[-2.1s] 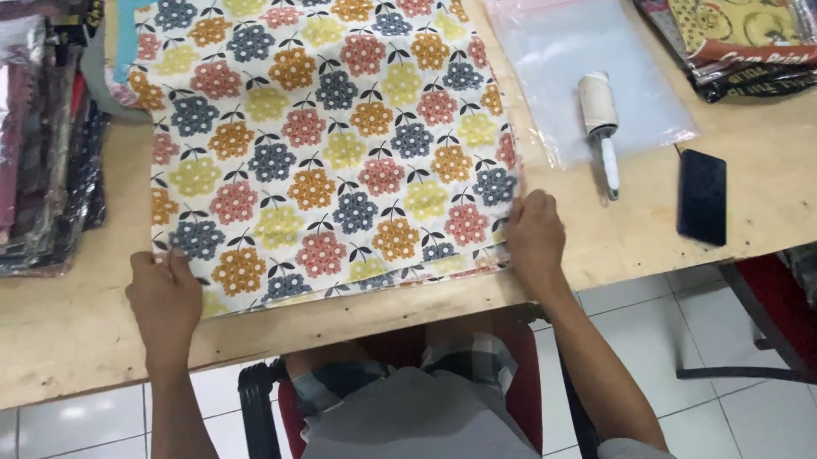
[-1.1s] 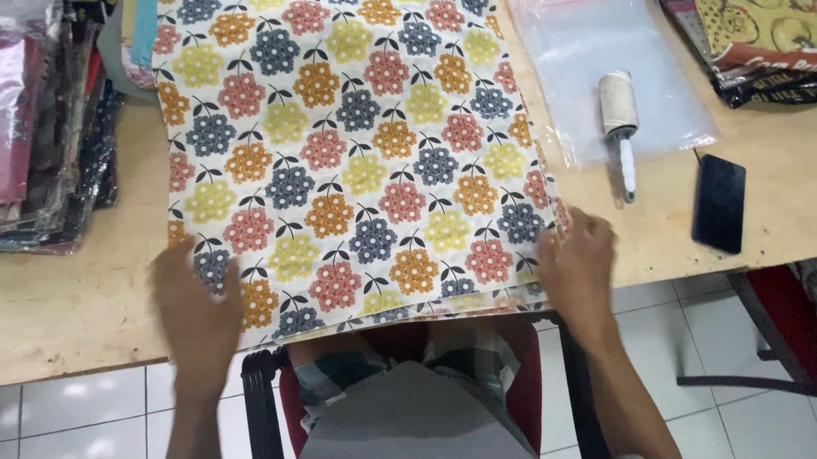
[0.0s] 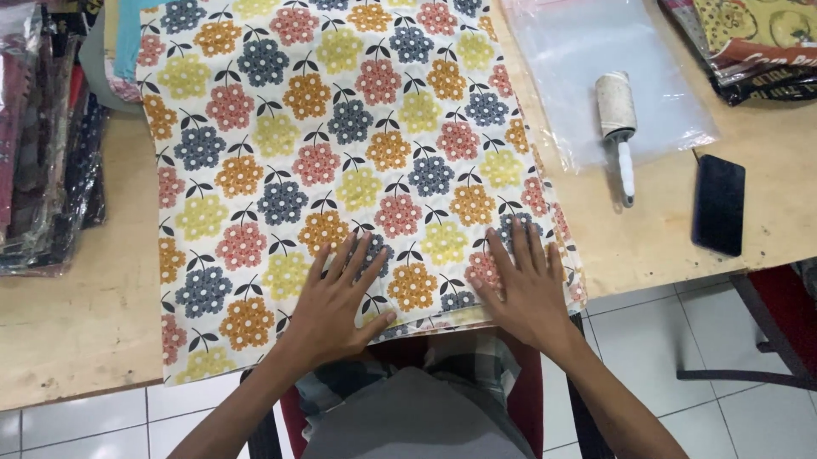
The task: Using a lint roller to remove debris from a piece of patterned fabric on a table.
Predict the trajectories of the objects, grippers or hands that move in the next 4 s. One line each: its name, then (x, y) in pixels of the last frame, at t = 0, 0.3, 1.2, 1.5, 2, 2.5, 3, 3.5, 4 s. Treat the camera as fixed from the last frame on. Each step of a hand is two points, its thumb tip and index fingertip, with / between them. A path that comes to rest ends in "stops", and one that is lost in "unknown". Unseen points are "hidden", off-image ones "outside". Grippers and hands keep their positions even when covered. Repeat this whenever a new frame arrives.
white lint roller: (619, 131) (619, 131) (619, 131) (619, 131) (610, 133) (568, 128) (360, 183) (360, 186) (436, 150)
left hand: (400, 314)/(391, 253) (398, 250)/(392, 211) (407, 173)/(389, 132) (407, 177)/(389, 132) (404, 207)/(393, 158) (403, 210)/(388, 162) (356, 178)/(353, 142) stops
right hand: (470, 277)/(488, 233) (451, 235)/(470, 192) (437, 143)/(459, 111) (454, 153)/(472, 122) (608, 165)/(647, 150) (573, 163)/(589, 161) (398, 208)/(408, 205) (386, 205)/(405, 213) (455, 174)/(476, 187)

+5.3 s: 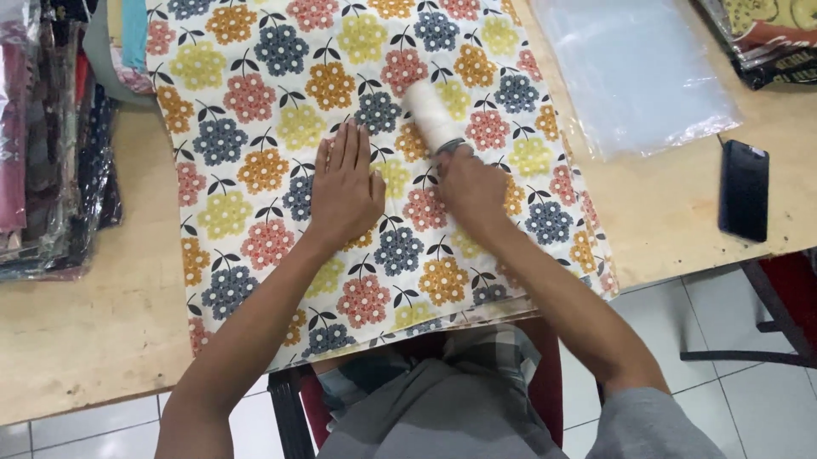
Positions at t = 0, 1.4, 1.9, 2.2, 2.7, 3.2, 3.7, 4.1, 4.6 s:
white lint roller: (447, 143) (483, 155) (570, 137) (465, 194) (517, 180) (571, 173) (428, 229) (544, 185) (521, 213)
left hand: (378, 175)/(367, 132) (396, 196)/(374, 143) (398, 195)/(375, 143) (417, 219)/(387, 147) (428, 242)/(389, 157) (428, 244)/(389, 158) (421, 255)/(382, 155) (422, 253)/(383, 157) (424, 258)/(390, 156)
right hand: (443, 163)/(460, 175) (476, 171)/(496, 188) (564, 147)/(577, 163) (456, 203)/(469, 219) (513, 194)/(529, 212) (569, 184)/(571, 203) (427, 245)/(445, 259) (543, 200)/(557, 218) (513, 237)/(525, 250)

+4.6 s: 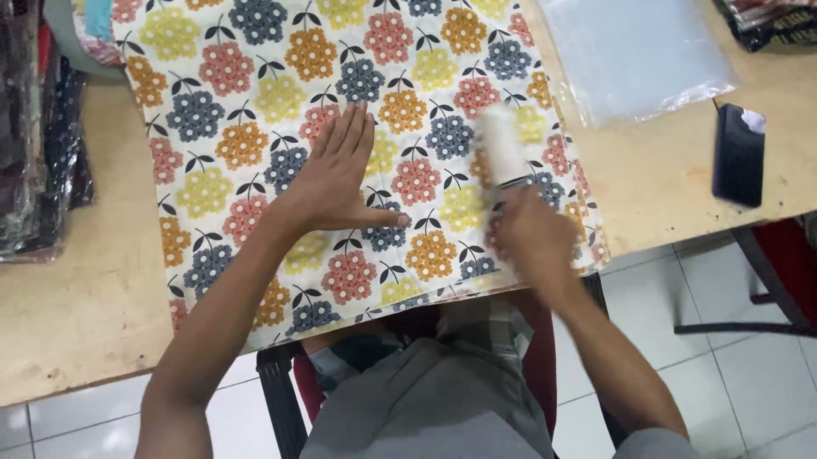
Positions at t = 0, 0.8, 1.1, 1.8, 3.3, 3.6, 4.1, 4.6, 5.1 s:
white lint roller: (509, 179) (556, 160) (562, 166) (451, 192) (564, 177) (585, 182) (431, 250) (546, 209) (513, 239)
left hand: (410, 228)/(373, 123) (399, 226)/(365, 140) (400, 228)/(367, 141) (402, 233)/(361, 142) (400, 244)/(360, 142) (400, 246)/(361, 142) (408, 273)/(385, 162) (407, 271)/(383, 161) (411, 272)/(397, 161)
right hand: (502, 205)/(514, 219) (551, 175)/(567, 192) (554, 179)/(565, 200) (452, 205)/(466, 227) (562, 188)/(573, 209) (581, 193)/(589, 214) (430, 268)/(449, 283) (543, 223)/(559, 244) (518, 253)/(516, 277)

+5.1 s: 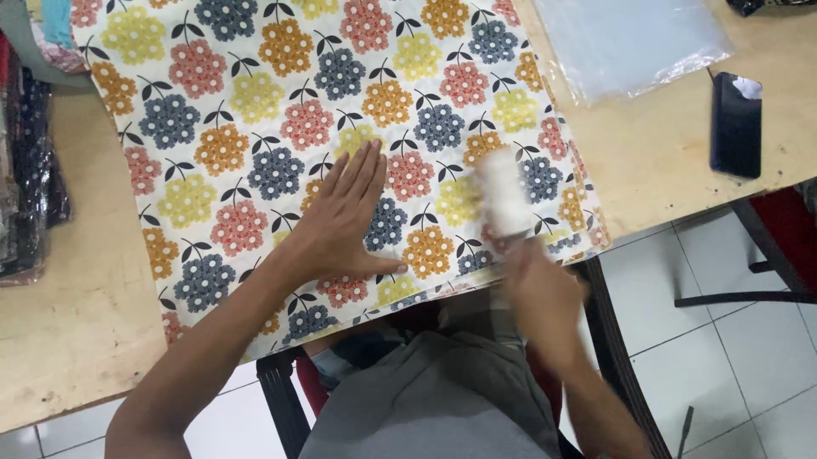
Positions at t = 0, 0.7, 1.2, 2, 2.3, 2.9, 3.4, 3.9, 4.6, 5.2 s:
white lint roller: (512, 229) (593, 225) (446, 274) (587, 206) (430, 168) (570, 103) (468, 167) (366, 220) (322, 252) (191, 289)
left hand: (410, 271)/(388, 158) (416, 284)/(395, 174) (419, 285)/(397, 174) (417, 288)/(394, 177) (417, 286)/(393, 175) (416, 288)/(392, 177) (324, 227)/(284, 176) (368, 234)/(369, 235) (336, 273)/(306, 262) (207, 309)/(159, 304)
right hand: (518, 244)/(518, 268) (593, 237)/(603, 260) (451, 291)/(470, 301) (584, 220)/(592, 236) (427, 179)/(444, 201) (567, 114)/(584, 135) (470, 184)/(458, 203) (374, 260)/(370, 249) (456, 203)/(457, 168) (459, 203)/(459, 164)

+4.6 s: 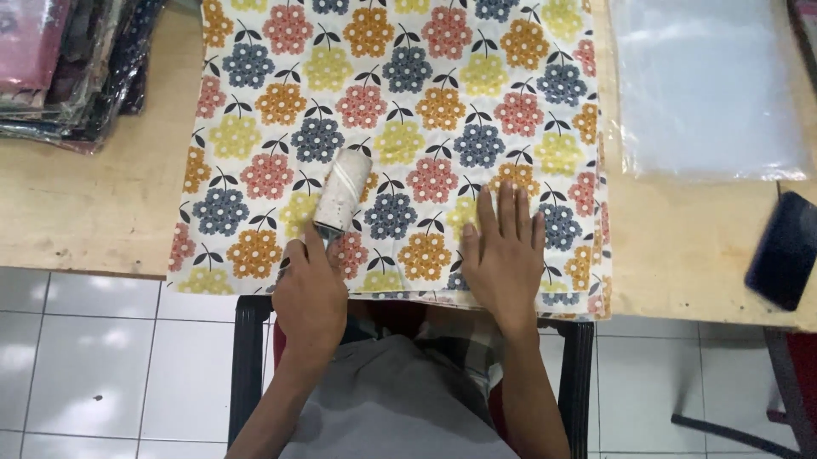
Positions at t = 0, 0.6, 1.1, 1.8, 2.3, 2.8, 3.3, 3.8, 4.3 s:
white lint roller: (329, 224) (207, 216) (191, 214) (280, 216) (172, 216) (336, 256) (209, 253) (275, 257) (312, 263)
left hand: (333, 247)/(312, 229) (214, 238)/(176, 218) (209, 242)/(202, 239) (284, 234)/(268, 251) (176, 237)/(176, 255) (338, 275)/(323, 283) (212, 270)/(212, 291) (279, 284)/(272, 293) (315, 281)/(304, 303)
right hand: (467, 224)/(482, 193) (471, 226)/(485, 190) (464, 201)/(482, 172) (433, 147)/(444, 103) stops

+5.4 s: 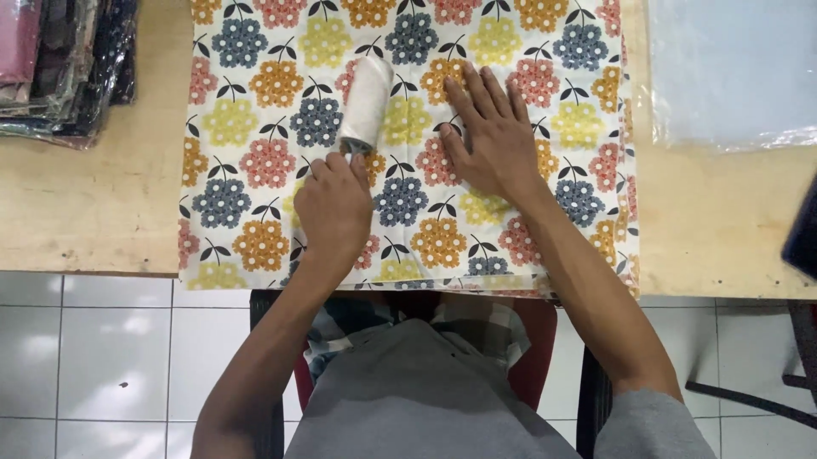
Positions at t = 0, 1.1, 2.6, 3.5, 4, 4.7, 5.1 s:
white lint roller: (357, 142) (381, 71) (350, 25) (200, 14) (322, 65) (244, 31) (285, 53)
left hand: (356, 157)/(345, 175) (380, 86)/(368, 108) (353, 38)/(339, 59) (202, 31)/(189, 49) (326, 81)/(317, 103) (251, 67)/(260, 87) (286, 69)/(278, 92)
right hand: (440, 124)/(448, 76) (440, 123)/(449, 76) (442, 49)/(469, 1) stops

